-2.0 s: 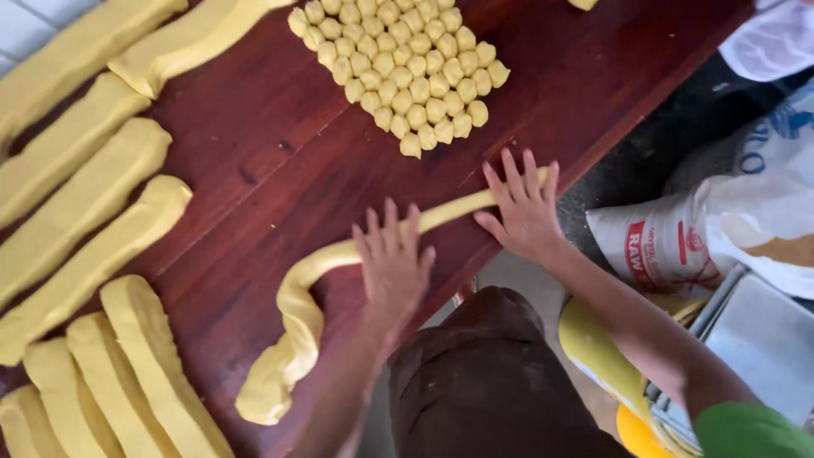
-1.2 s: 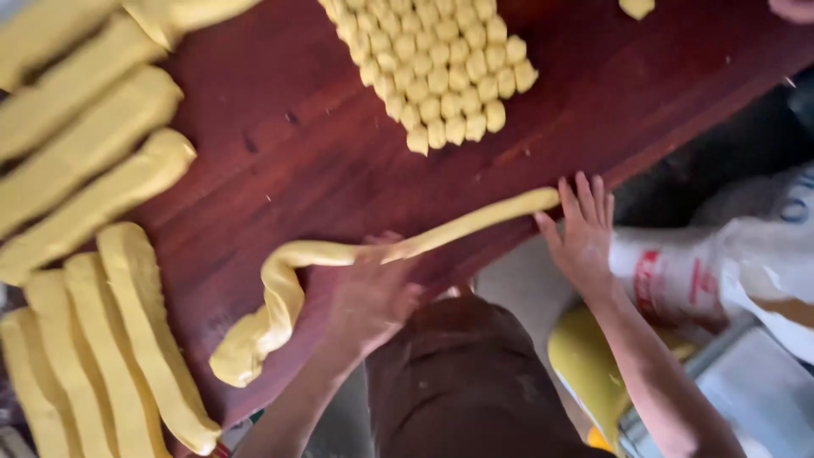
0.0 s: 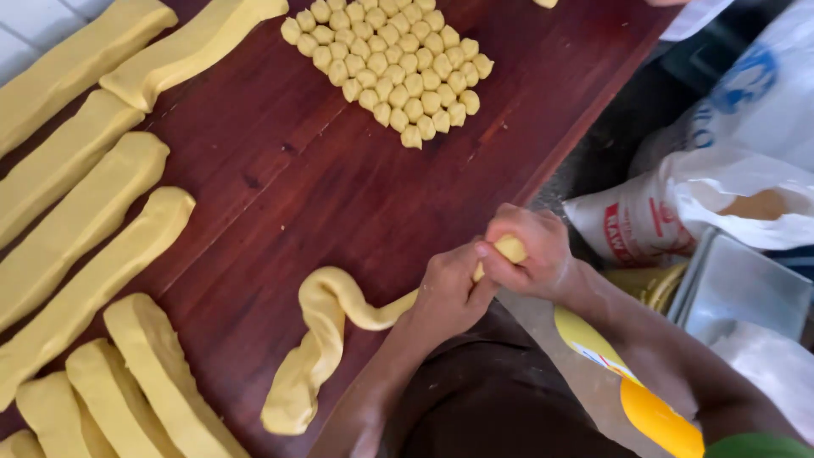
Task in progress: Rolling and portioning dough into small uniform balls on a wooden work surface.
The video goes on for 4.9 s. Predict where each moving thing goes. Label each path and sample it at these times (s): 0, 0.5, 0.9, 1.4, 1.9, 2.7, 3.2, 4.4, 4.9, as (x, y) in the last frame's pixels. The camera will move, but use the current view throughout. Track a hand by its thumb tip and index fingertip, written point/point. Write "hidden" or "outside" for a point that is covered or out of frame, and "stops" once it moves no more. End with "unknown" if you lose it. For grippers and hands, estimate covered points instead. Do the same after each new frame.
long rolled yellow dough rope: (346, 295) (366, 234) (357, 257) (322, 305) (342, 275) (365, 245) (314, 299) (337, 271) (320, 307)
small yellow dough ball: (509, 248) (494, 99) (485, 101) stops
small yellow dough ball: hidden hidden hidden (475, 225) (482, 188) (499, 88) stops
small yellow dough ball: hidden hidden hidden hidden hidden hidden (448, 241) (369, 17) outside
left hand: (501, 266)/(498, 267) (459, 190)/(462, 188) (428, 205)/(433, 200) (468, 268)/(465, 222) (487, 249)/(491, 243) (432, 179)/(415, 160) (457, 268)/(447, 262) (378, 235)/(381, 233) (372, 213)/(344, 181)
right hand: (476, 251)/(485, 242) (497, 108)/(494, 93) (481, 106)/(487, 91) (447, 240)/(452, 212) (464, 186)/(479, 179) (492, 121)/(495, 90) (426, 249)/(429, 235) (364, 15)/(364, 17) (373, 236)/(355, 209)

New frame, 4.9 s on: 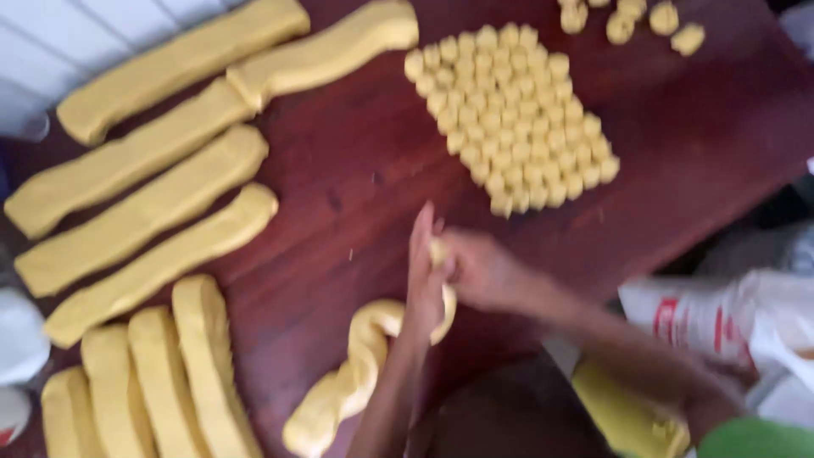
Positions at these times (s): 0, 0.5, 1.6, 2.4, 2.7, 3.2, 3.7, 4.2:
long rolled yellow dough rope: (370, 326) (364, 340) (367, 293) (357, 315) (374, 286) (359, 290) (356, 321) (357, 284)
small yellow dough ball: hidden (485, 306) (496, 7) stops
small yellow dough ball: hidden hidden hidden (490, 195) (494, 1) (471, 5) stops
small yellow dough ball: hidden hidden hidden hidden hidden hidden (433, 246) (478, 78)
left hand: (447, 254)/(426, 210) (484, 340)/(474, 347) (420, 221)/(400, 193) (436, 257)/(441, 248) (420, 228)/(422, 226) (402, 199)/(388, 172) (433, 264)/(431, 254) (399, 222)/(402, 215)
right hand: (440, 276)/(431, 244) (451, 314)/(462, 304) (477, 156)/(476, 125) (481, 190)/(492, 200) (495, 20)/(495, 1) (456, 135)/(456, 112) (417, 247)/(422, 235) (469, 76)/(477, 85)

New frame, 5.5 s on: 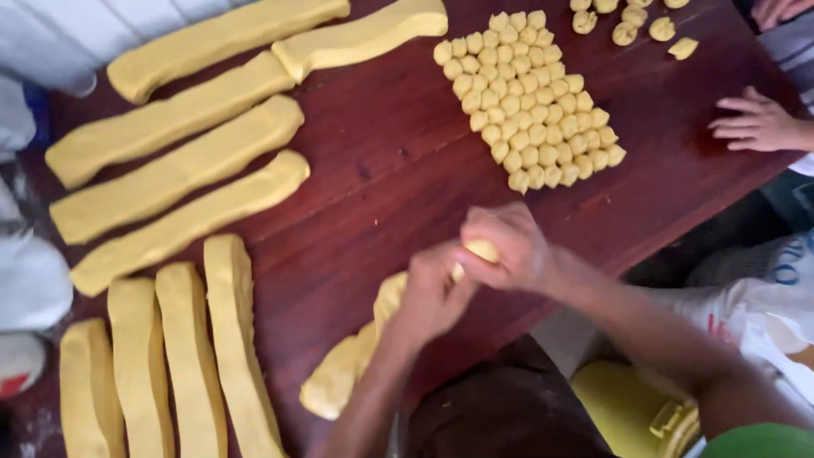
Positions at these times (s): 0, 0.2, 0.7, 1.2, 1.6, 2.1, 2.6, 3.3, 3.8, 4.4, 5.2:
long rolled yellow dough rope: (384, 312) (390, 304) (382, 331) (369, 340) (361, 332) (458, 250) (431, 271) (431, 271) (394, 270) (377, 309) (393, 307)
wavy flat dough strip: (362, 38) (362, 38) (362, 38) (362, 38) (362, 38) (362, 38) (362, 38) (339, 53) hidden hidden hidden
small yellow dough ball: (480, 251) (483, 176) (479, 33) (473, 36) (473, 36) (473, 36) hidden hidden hidden hidden hidden
small yellow dough ball: hidden hidden hidden hidden (453, 271) (500, 185) (443, 35) (436, 41) hidden hidden hidden
left hand: (482, 266)/(477, 277) (496, 247)/(501, 244) (438, 229)/(425, 215) (428, 253)/(406, 212) (461, 291)/(456, 285) (472, 230)/(473, 183) (444, 61)/(438, 41) (420, 21)/outside (383, 263)/(362, 237) (444, 324)/(426, 288) (478, 305)/(454, 270)
right hand: (455, 257)/(466, 241) (470, 188)/(485, 181) (478, 32)/(479, 23) (424, 254)/(418, 239) (437, 275)/(444, 259) (498, 172)/(505, 182) (445, 40)/(441, 28) (439, 50)/(434, 28) (458, 81)/(454, 69) (451, 271)/(448, 243) (482, 295)/(469, 248)

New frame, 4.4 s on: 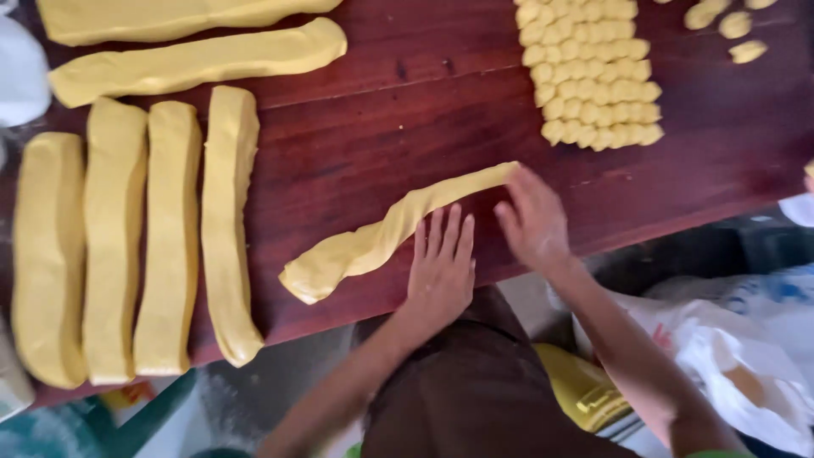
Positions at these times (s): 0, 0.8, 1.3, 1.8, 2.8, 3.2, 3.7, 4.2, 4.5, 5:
long rolled yellow dough rope: (397, 224) (416, 226) (395, 211) (422, 232) (428, 226) (424, 234) (429, 235) (390, 239) (412, 227) (390, 240)
small yellow dough ball: hidden hidden hidden hidden (565, 174) outside outside outside outside hidden
small yellow dough ball: hidden hidden hidden hidden hidden hidden hidden (527, 162) (552, 164) outside
left hand: (471, 254)/(468, 209) (506, 250)/(496, 205) (485, 211)/(467, 140) (536, 210)/(525, 176) (544, 196)/(544, 198) (497, 176)/(499, 169) (493, 140)/(475, 120) (525, 196)/(530, 155) (541, 187)/(536, 194) (437, 180)/(445, 182)
right hand: (495, 203)/(503, 173) (520, 237)/(521, 187) (495, 174)/(500, 130) (548, 195)/(556, 181) (534, 176)/(551, 179) outside (569, 30)/(577, 12) (501, 174)/(512, 147) (520, 155)/(532, 155) outside

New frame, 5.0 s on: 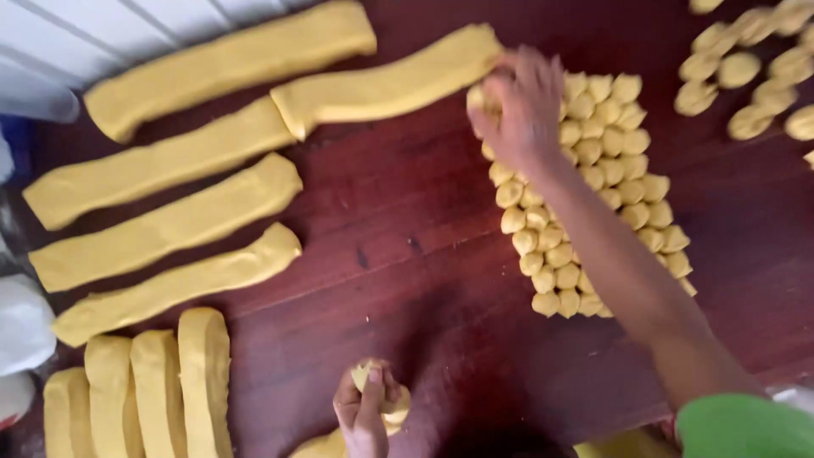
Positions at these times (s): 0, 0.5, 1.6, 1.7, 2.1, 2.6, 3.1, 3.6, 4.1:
long rolled yellow dough rope: (341, 439) outside (327, 452) (344, 430) (331, 448) outside outside (380, 361) (356, 412)
small yellow dough ball: hidden hidden (478, 211) (452, 127) (448, 107) stops
small yellow dough ball: hidden hidden hidden hidden hidden outside (444, 341) hidden hidden
left hand: (375, 379)/(387, 373) (394, 374)/(381, 333) (388, 358)/(394, 348) (387, 354)/(392, 346) (379, 351)/(376, 316) outside (395, 443)/(390, 402) (323, 394)/(297, 368) (348, 427)/(329, 405)
right hand: (478, 109)/(487, 102) (426, 367)/(415, 317) (471, 224)/(476, 207) (446, 141)/(460, 129) (424, 276)/(437, 218) outside/(385, 457) (459, 317)/(456, 311) unknown

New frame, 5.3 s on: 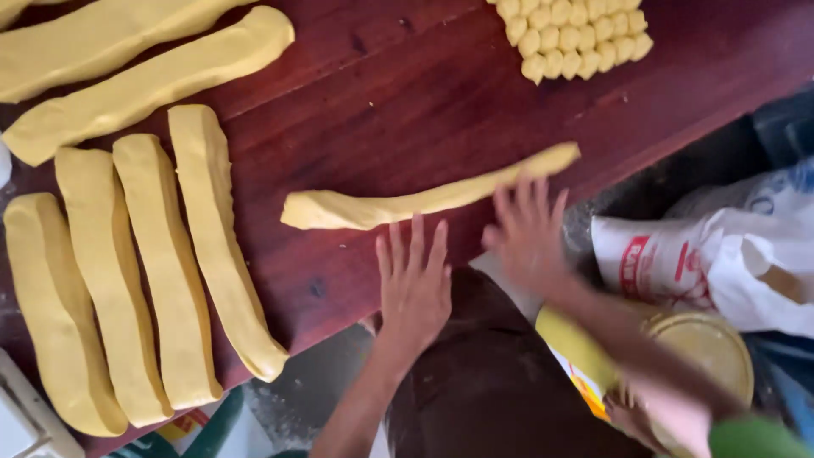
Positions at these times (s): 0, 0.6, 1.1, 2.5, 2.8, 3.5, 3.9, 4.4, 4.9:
long rolled yellow dough rope: (426, 201) (391, 186) (435, 202) (450, 237) (457, 261) (463, 306) (401, 267) (410, 202) (377, 261)
small yellow dough ball: hidden hidden hidden hidden hidden (529, 211) (503, 131) outside outside
left hand: (448, 266)/(444, 219) (354, 209)/(310, 158) (515, 225)/(516, 175) (448, 274)/(434, 231) (495, 286)/(487, 232) (529, 331)/(532, 329) (377, 192)/(388, 165) (376, 154)/(375, 133) (438, 179)/(430, 124)
right hand: (477, 237)/(488, 186) (407, 176)/(430, 125) (531, 190)/(564, 141) (578, 202)/(612, 183) (567, 226)/(583, 214) (472, 204)/(490, 201) (492, 159)/(497, 135) outside (417, 177)/(422, 136)

